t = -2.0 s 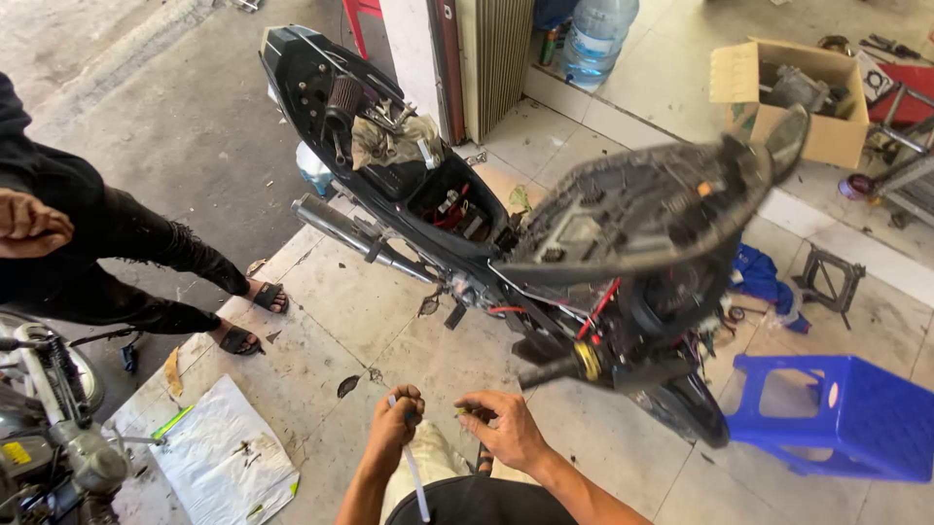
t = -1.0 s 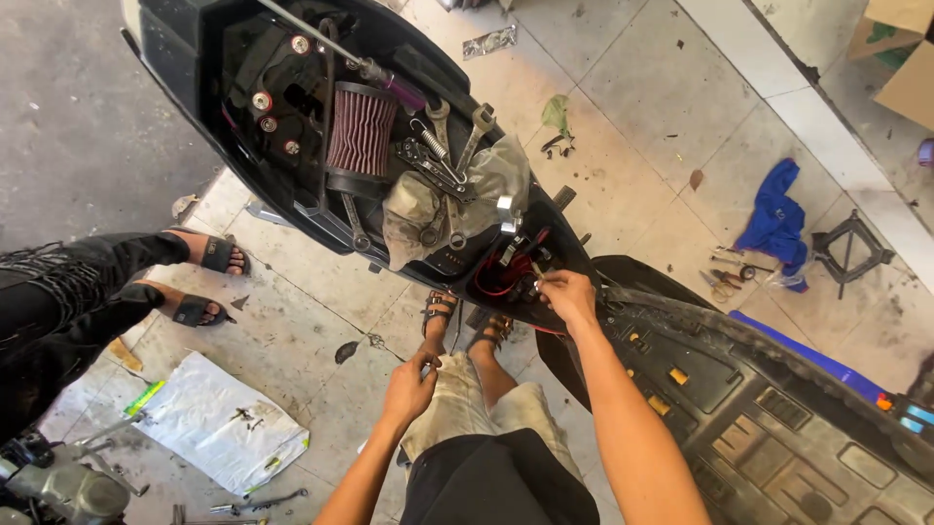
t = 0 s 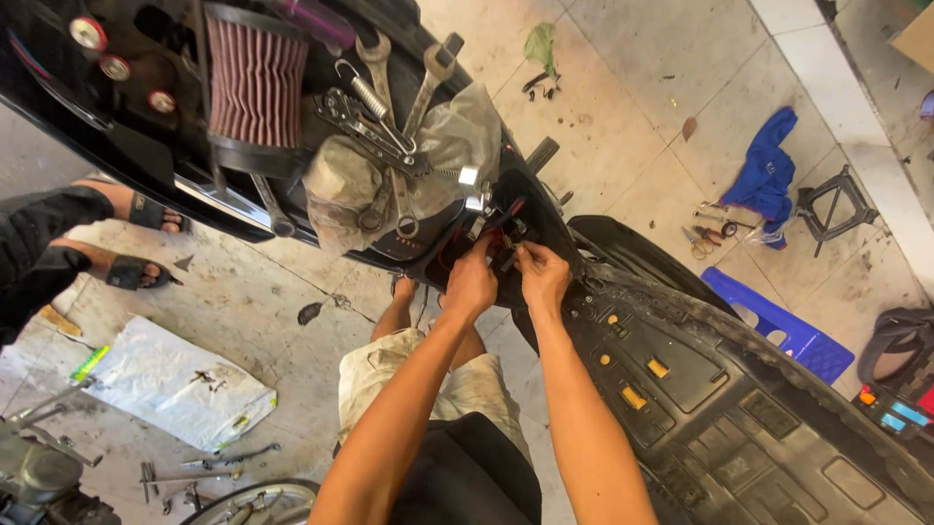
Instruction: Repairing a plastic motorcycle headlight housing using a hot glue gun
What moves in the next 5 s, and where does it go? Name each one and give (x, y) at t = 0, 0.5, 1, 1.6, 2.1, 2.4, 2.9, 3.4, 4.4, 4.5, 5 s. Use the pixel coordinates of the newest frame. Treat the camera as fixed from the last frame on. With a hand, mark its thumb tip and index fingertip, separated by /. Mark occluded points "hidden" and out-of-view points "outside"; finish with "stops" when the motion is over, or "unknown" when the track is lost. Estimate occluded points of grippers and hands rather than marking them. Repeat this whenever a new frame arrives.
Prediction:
white zip tie: hidden hidden hidden (431, 338) hidden hidden hidden (411, 400) (351, 459) hidden hidden
left hand: (486, 267)/(489, 239) (497, 269)/(499, 238) (497, 268)/(504, 241) (496, 271)/(509, 242) (496, 249)/(507, 242) (495, 246)/(507, 240) (495, 250)/(509, 238) (456, 285)/(464, 275) (408, 348)/(406, 331) (412, 348)/(410, 330) (382, 356)/(377, 346)
right hand: (521, 249)/(523, 243) (520, 247)/(522, 241) (521, 252)/(524, 245) (521, 248)/(521, 242) (520, 251)/(520, 244) (520, 251)/(521, 245) (518, 255)/(518, 249) (527, 245)/(529, 230) (504, 308)/(490, 277) (520, 277)/(513, 260) (495, 274)/(494, 263)

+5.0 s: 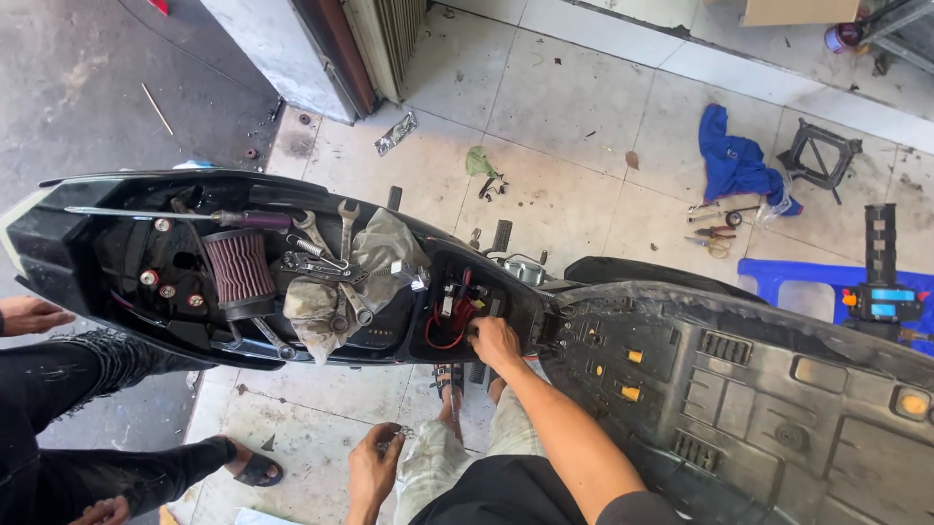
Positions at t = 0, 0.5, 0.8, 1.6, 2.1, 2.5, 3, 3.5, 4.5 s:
red and black pliers: hidden hidden hidden (427, 353) (424, 419) (372, 441) (364, 457) (386, 449) (401, 428)
left hand: (400, 439)/(397, 434) (404, 435)/(401, 430) (402, 440)/(398, 435) (441, 362)/(405, 334) (426, 419)/(431, 421) (374, 435)/(389, 430) (364, 454)/(380, 451) (386, 450)/(396, 447) (404, 419)/(411, 411)
right hand: (474, 339)/(472, 331) (458, 279)/(468, 281) (458, 280)/(469, 287) (440, 394)/(445, 379) (446, 401)/(438, 385) (470, 325)/(495, 320) (465, 320)/(499, 319) (464, 327)/(494, 309) (477, 343)/(479, 281)

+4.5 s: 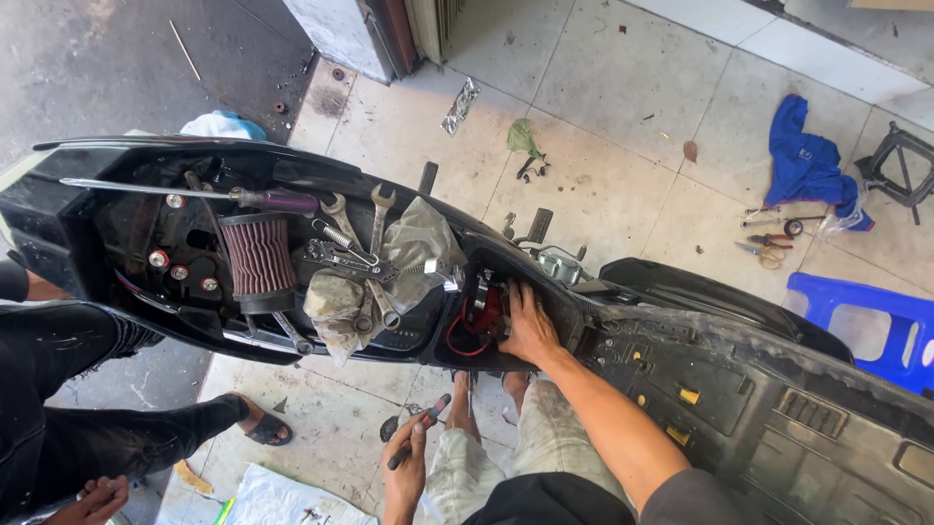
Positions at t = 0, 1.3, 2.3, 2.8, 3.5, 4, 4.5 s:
red and black pliers: (417, 433) (420, 411) (409, 400) (389, 420) (430, 441) (372, 416) (375, 415)
chrome ratchet wrench: hidden (501, 294) (451, 430) (419, 453) (420, 468) (425, 473) (435, 471)
left hand: (421, 424)/(429, 415) (428, 406)/(451, 405) (434, 407)/(435, 403) (419, 433)/(410, 415) (485, 340)/(490, 337) (465, 317)/(478, 316) (474, 295)/(491, 295)
right hand: (504, 345)/(514, 279) (508, 308)/(510, 291) (468, 442)/(449, 419) (498, 342)/(527, 277) (513, 321)/(521, 294) (516, 334)/(517, 286) (506, 328)/(519, 282)

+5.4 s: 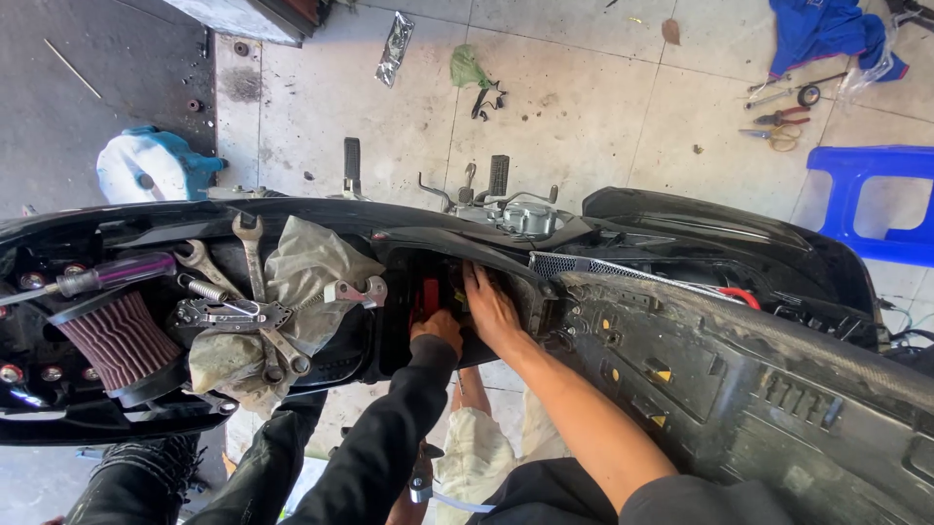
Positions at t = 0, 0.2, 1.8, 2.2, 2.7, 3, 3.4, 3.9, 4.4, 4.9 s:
red and black pliers: (344, 440) (346, 439) (412, 450) (442, 463) outside outside outside outside outside (388, 505)
chrome ratchet wrench: (420, 481) hidden hidden hidden outside outside outside outside outside outside
left hand: (430, 345)/(438, 341) (435, 344)/(438, 341) (437, 302)/(442, 296) (420, 306)/(438, 298) (390, 469)/(393, 462) outside outside outside outside outside/(400, 508)
right hand: (482, 316)/(466, 269) (480, 310)/(464, 268) (473, 451)/(474, 433) (467, 408)/(470, 393) (461, 361)/(461, 342) (440, 359)/(431, 340) (479, 336)/(474, 331) (493, 317)/(494, 310) (495, 291)/(499, 293) (465, 333)/(461, 311)

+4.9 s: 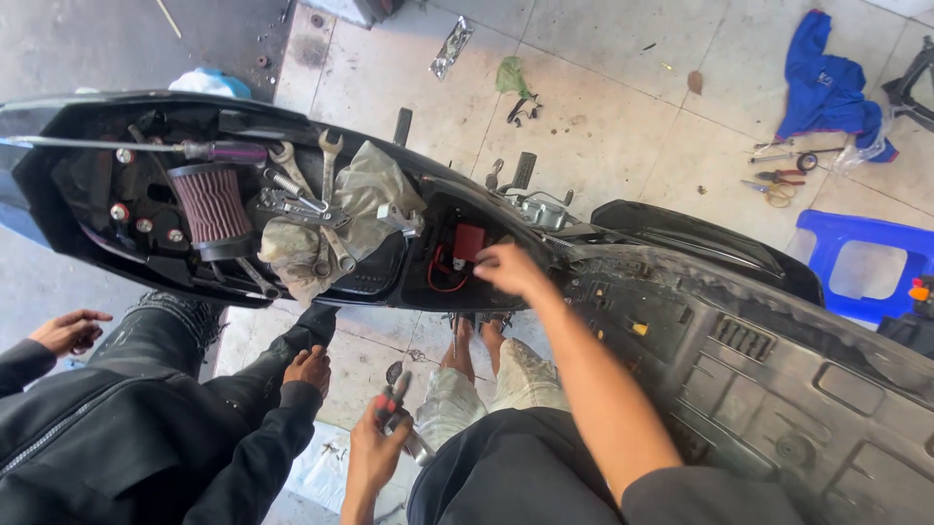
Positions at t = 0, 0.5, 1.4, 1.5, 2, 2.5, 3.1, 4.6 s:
red and black pliers: (391, 401) (372, 413) (374, 428) (374, 428) (368, 409) (372, 408) (364, 399) (339, 366)
chrome ratchet wrench: (413, 443) (405, 454) (399, 465) (399, 464) (393, 448) (394, 451) hidden hidden
left hand: (408, 427)/(400, 407) (347, 379)/(350, 374) (300, 342)/(311, 343) (329, 378)/(332, 373) (364, 403)/(358, 392) (392, 433)/(383, 413) (331, 338)/(340, 344) (360, 369)/(339, 362)
right hand: (481, 277)/(480, 261) (437, 302)/(446, 301) (442, 282)/(451, 225) (448, 280)/(452, 226) (445, 313)/(470, 275) (481, 280)/(502, 243) (483, 290)/(483, 250) (470, 247)/(481, 240)

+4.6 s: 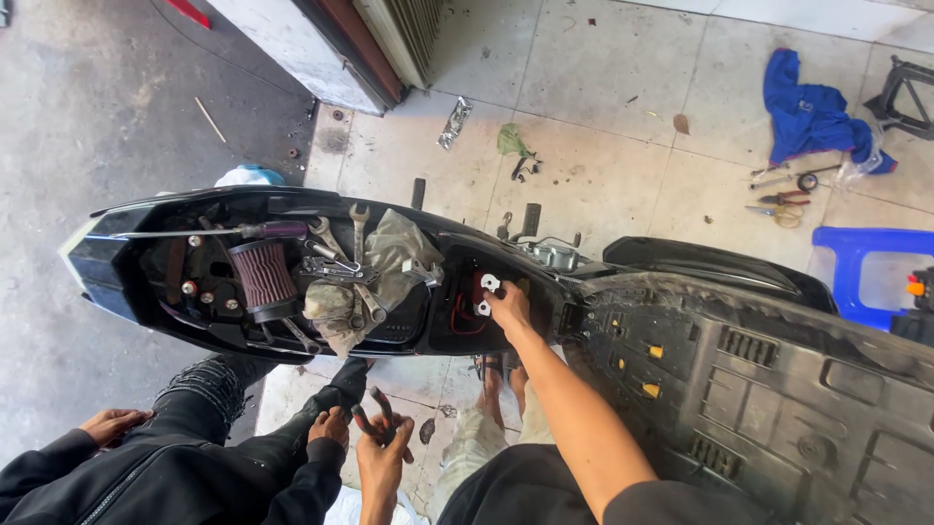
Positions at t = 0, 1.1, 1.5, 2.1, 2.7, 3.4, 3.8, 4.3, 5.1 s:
red and black pliers: (374, 417) (368, 451) (366, 461) (375, 466) (372, 464) (396, 436) (396, 441) (398, 445) (409, 449)
black metal lever with spring: (334, 270) (333, 259) (494, 315) (500, 291) hidden hidden hidden hidden hidden
pair of steel spanners: (347, 242) (347, 242) (347, 242) (347, 242) (330, 239) (509, 335) (512, 301) (479, 269) (492, 280)
right hand: (486, 294)/(495, 287) (321, 266)/(314, 250) (495, 325)/(501, 312) (492, 299)/(507, 277) (340, 263)/(351, 242) (501, 315)/(497, 317) (508, 324)/(505, 320) (504, 297)/(490, 264) (496, 338)/(482, 319)

